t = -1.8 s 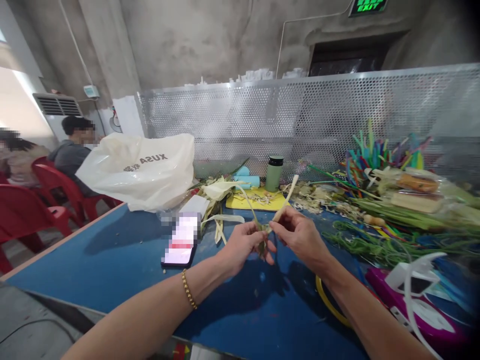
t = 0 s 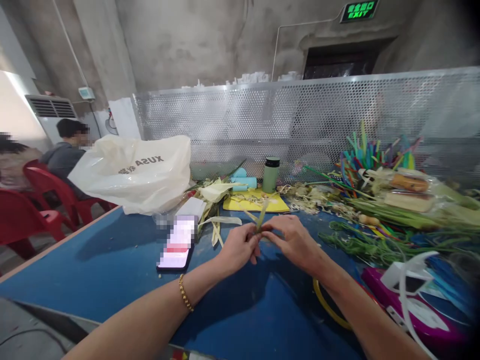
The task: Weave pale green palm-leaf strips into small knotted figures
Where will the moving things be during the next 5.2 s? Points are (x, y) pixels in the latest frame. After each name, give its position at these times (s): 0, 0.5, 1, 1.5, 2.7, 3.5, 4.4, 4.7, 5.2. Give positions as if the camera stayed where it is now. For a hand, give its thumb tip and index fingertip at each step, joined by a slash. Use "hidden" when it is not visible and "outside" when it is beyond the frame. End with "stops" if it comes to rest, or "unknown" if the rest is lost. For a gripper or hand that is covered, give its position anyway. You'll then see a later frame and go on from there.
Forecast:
pale green palm-leaf strip figure: (257, 233) (259, 235) (259, 236) (261, 236) (253, 235) (258, 234) (263, 233) (267, 233) (268, 238)
left hand: (263, 235)/(260, 244) (260, 238)/(260, 243) (264, 236)/(258, 240) (261, 237)/(256, 242) (260, 234)/(252, 235) (267, 234)/(265, 235) (272, 237)/(264, 235) (266, 238)/(267, 241) (269, 232)/(266, 234)
right hand: (263, 233)/(261, 234) (271, 238)/(265, 242) (270, 235)/(266, 236) (274, 236)/(272, 244) (291, 212)/(292, 221) (273, 219)/(271, 234) (267, 230)/(266, 235) (267, 230)/(269, 233) (271, 231)/(272, 228)

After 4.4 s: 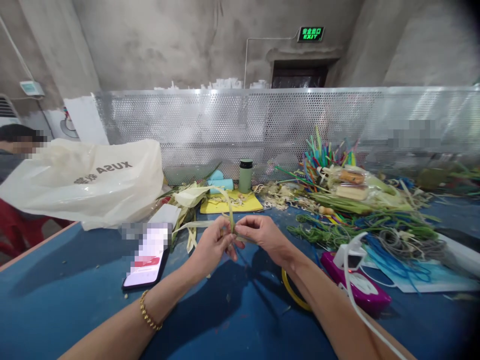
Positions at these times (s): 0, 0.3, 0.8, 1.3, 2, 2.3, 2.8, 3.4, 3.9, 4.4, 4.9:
pale green palm-leaf strip figure: (233, 232) (237, 231) (238, 236) (234, 239) (233, 247) (233, 249) (231, 249) (232, 249) (228, 241) (231, 248) (237, 252)
left hand: (240, 234)/(234, 233) (236, 237)/(237, 239) (238, 231)/(236, 233) (235, 238)/(232, 237) (232, 245)/(229, 238) (235, 247)/(232, 242) (231, 247)/(231, 244) (240, 240)/(233, 243) (234, 233)/(230, 229) (236, 235)/(230, 236) (240, 240)/(236, 241)
right hand: (236, 228)/(236, 233) (236, 229)/(239, 232) (241, 229)/(242, 226) (231, 231)/(238, 231) (235, 231)/(237, 230) (241, 221)/(246, 226) (256, 205)/(256, 207) (254, 212)/(252, 207) (253, 205)/(247, 214) (240, 223)/(240, 227) (256, 208)/(255, 209)

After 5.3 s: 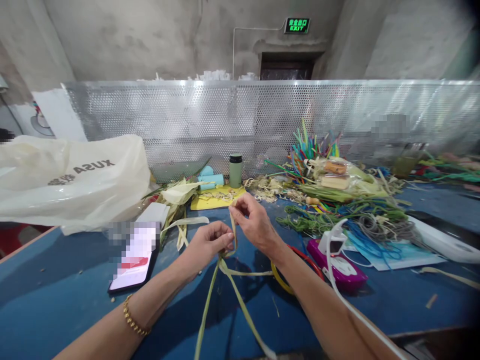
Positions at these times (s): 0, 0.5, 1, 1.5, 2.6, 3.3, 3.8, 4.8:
pale green palm-leaf strip figure: (223, 258) (219, 253) (219, 249) (216, 246) (226, 235) (212, 224) (213, 225) (220, 232)
scissors with yellow and red handles: (291, 262) (291, 262) (291, 262) (291, 262) (291, 262) (284, 259) (277, 239) (286, 235)
left hand: (236, 233)/(232, 241) (233, 232)/(229, 239) (228, 225)/(220, 236) (226, 223)/(220, 231) (225, 237)/(228, 239) (219, 222)/(214, 225) (217, 223)/(214, 222) (225, 231)/(220, 235)
right hand: (233, 209)/(235, 209) (239, 200)/(242, 205) (225, 216)/(225, 224) (262, 186)/(258, 190) (228, 229)/(233, 233) (279, 255)/(284, 251) (280, 233)/(276, 233) (229, 226)/(230, 230)

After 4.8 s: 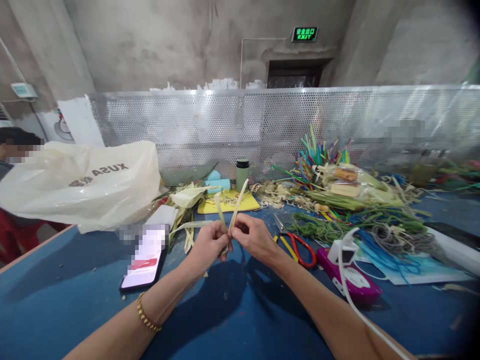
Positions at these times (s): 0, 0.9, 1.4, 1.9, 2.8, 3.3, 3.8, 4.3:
pale green palm-leaf strip figure: (227, 236) (229, 241) (235, 246) (231, 240) (233, 240) (237, 243) (232, 235) (233, 233)
left hand: (232, 236)/(227, 239) (236, 241)/(229, 242) (241, 249)/(233, 249) (236, 236)/(230, 244) (236, 237)/(230, 245) (240, 243)/(237, 249) (235, 237)/(227, 245) (234, 234)/(231, 237)
right hand: (236, 230)/(237, 235) (233, 224)/(234, 227) (256, 198)/(258, 206) (245, 208)/(246, 216) (238, 216)/(240, 223) (259, 195)/(261, 207) (230, 223)/(236, 228) (238, 222)/(230, 229)

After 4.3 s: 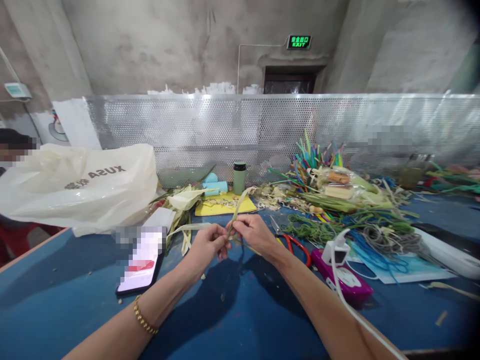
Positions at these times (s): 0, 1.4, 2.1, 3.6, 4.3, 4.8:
left hand: (231, 236)/(228, 239) (228, 238)/(227, 242) (229, 231)/(224, 237) (227, 240)/(227, 234) (223, 244)/(224, 236) (226, 234)/(224, 234)
right hand: (235, 224)/(227, 231) (238, 223)/(240, 225) (230, 231)/(230, 232) (235, 221)/(239, 222) (266, 191)/(269, 189) (227, 227)/(228, 232)

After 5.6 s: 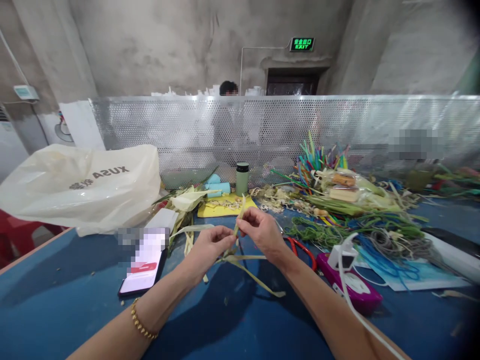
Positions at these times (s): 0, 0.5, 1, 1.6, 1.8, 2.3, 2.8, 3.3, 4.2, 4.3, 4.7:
pale green palm-leaf strip figure: (231, 252) (229, 269) (226, 274) (227, 260) (229, 276) (221, 286) (230, 257) (229, 247) (223, 240) (221, 237) (216, 230)
left hand: (239, 238)/(237, 241) (236, 241)/(231, 244) (237, 246)/(231, 240) (233, 244)/(230, 241) (236, 251)/(233, 245) (237, 234)/(228, 241) (237, 250)/(231, 248) (235, 248)/(229, 249) (225, 240)/(221, 243) (222, 237)/(218, 240) (219, 230)/(215, 235)
right hand: (238, 221)/(241, 225) (233, 228)/(239, 231) (242, 214)/(250, 220) (232, 226)/(235, 231) (239, 219)/(241, 219) (234, 223)/(235, 226) (248, 212)/(249, 217) (245, 225)/(249, 235) (254, 241)/(251, 249) (258, 239)/(255, 247) (269, 198)/(267, 209)

